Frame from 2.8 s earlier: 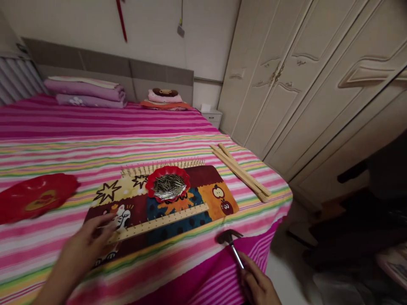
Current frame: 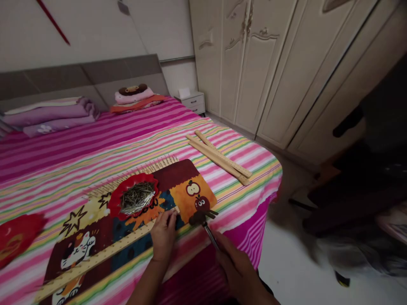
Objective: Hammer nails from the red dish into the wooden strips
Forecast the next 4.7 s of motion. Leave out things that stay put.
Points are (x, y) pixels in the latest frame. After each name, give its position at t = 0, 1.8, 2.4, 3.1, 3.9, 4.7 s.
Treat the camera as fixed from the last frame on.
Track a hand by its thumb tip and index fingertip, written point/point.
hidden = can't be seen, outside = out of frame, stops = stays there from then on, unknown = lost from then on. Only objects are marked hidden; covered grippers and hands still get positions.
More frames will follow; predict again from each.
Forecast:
claw hammer: (211, 234) hidden (223, 237) (224, 240) (223, 241) (178, 222)
steel nail: hidden hidden (136, 202) (158, 215) (169, 214) (173, 215)
left hand: (175, 213)/(176, 214) (144, 199)/(147, 204) (137, 199)/(138, 198) (157, 217)/(159, 216) (168, 216)/(170, 216) (171, 217)/(175, 218)

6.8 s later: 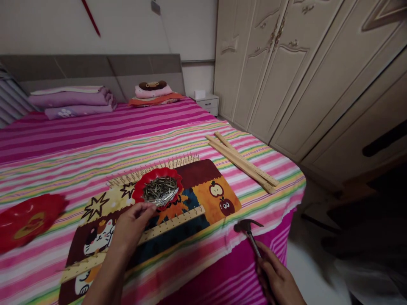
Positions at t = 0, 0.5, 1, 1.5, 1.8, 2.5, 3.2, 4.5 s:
claw hammer: (253, 241) (253, 242) (254, 242) (253, 242) (254, 243) (253, 242) (204, 223) (256, 247)
steel nail: (157, 207) (150, 244) (155, 244) (166, 236) (182, 220) (189, 213) (190, 214) hidden
left hand: (157, 205)/(155, 208) (144, 253)/(142, 253) (149, 249)/(150, 253) (169, 240)/(167, 238) (184, 222)/(181, 221) (189, 216)/(188, 214) (190, 219)/(191, 217) (167, 185)/(167, 189)
right hand: (257, 253)/(255, 241) (258, 254)/(255, 241) (257, 255)/(255, 242) (257, 255)/(255, 240) (257, 255)/(254, 241) (257, 255)/(254, 241) (216, 244)/(205, 219) (262, 260)/(258, 248)

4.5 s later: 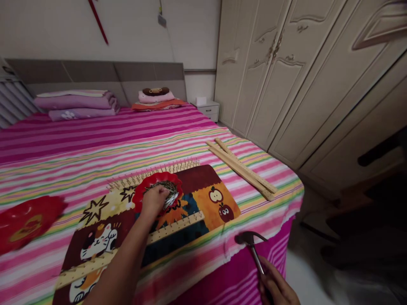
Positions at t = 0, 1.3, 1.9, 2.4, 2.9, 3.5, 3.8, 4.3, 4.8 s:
claw hammer: (255, 255) (255, 257) (199, 233) (211, 234) (254, 253) (250, 253) stops
steel nail: hidden hidden hidden hidden hidden hidden (159, 199) (165, 208) (174, 224)
left hand: (167, 190)/(167, 193) (182, 224)/(183, 223) (184, 226)/(185, 224) (184, 226)/(186, 225) (163, 204)/(165, 203) (164, 199)/(163, 203) (160, 198)/(158, 200) (164, 210)/(165, 207) (174, 227)/(173, 221)
right hand: (262, 269)/(257, 257) (259, 272)/(255, 256) (210, 252)/(198, 228) (220, 252)/(210, 228) (258, 268)/(254, 256) (256, 264)/(252, 254) (255, 265)/(251, 254) (256, 268)/(252, 254) (254, 269)/(252, 255)

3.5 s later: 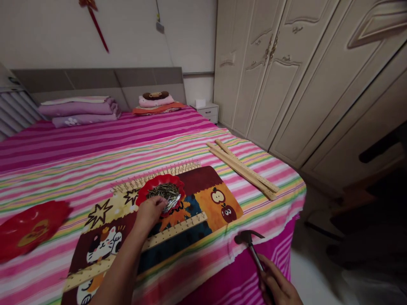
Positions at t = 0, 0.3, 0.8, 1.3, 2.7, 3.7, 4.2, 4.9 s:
claw hammer: (254, 253) (254, 253) (254, 254) (254, 256) (218, 244) (259, 252) (257, 254) (257, 255)
steel nail: hidden (162, 201) (168, 210) (177, 225) (181, 225) hidden hidden hidden
left hand: (166, 201)/(166, 205) (163, 200)/(161, 202) (168, 211)/(168, 208) (178, 228)/(176, 223) (181, 229)/(184, 228) (173, 227)/(174, 225) (165, 203)/(166, 206) (165, 216)/(163, 210)
right hand: (260, 263)/(256, 254) (259, 265)/(255, 254) (261, 268)/(256, 254) (258, 269)/(256, 255) (229, 262)/(217, 241) (266, 268)/(263, 254) (265, 269)/(261, 257) (263, 270)/(259, 255)

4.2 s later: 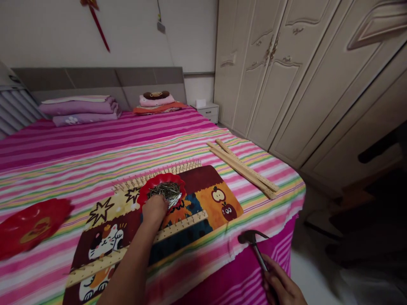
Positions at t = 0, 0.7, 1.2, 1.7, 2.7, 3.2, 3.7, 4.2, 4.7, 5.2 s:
claw hammer: (258, 252) (258, 254) (259, 255) (258, 256) (259, 255) (223, 245) (193, 242) (250, 256) (253, 257) (253, 258)
steel nail: hidden (163, 218) (174, 230) (171, 229) (176, 226) (176, 227) (175, 228) hidden hidden hidden
left hand: (166, 202)/(167, 205) (167, 214)/(164, 208) (175, 235)/(172, 229) (171, 233)/(169, 229) (175, 231)/(175, 228) (177, 231)/(179, 230) (175, 232)/(179, 232) (166, 226)/(166, 224) (157, 209)/(157, 212) (158, 221)/(161, 217)
right hand: (265, 267)/(261, 256) (263, 268)/(260, 253) (264, 267)/(261, 254) (264, 269)/(259, 255) (264, 270)/(260, 254) (232, 265)/(222, 243) (204, 259)/(192, 236) (260, 276)/(253, 258) stops

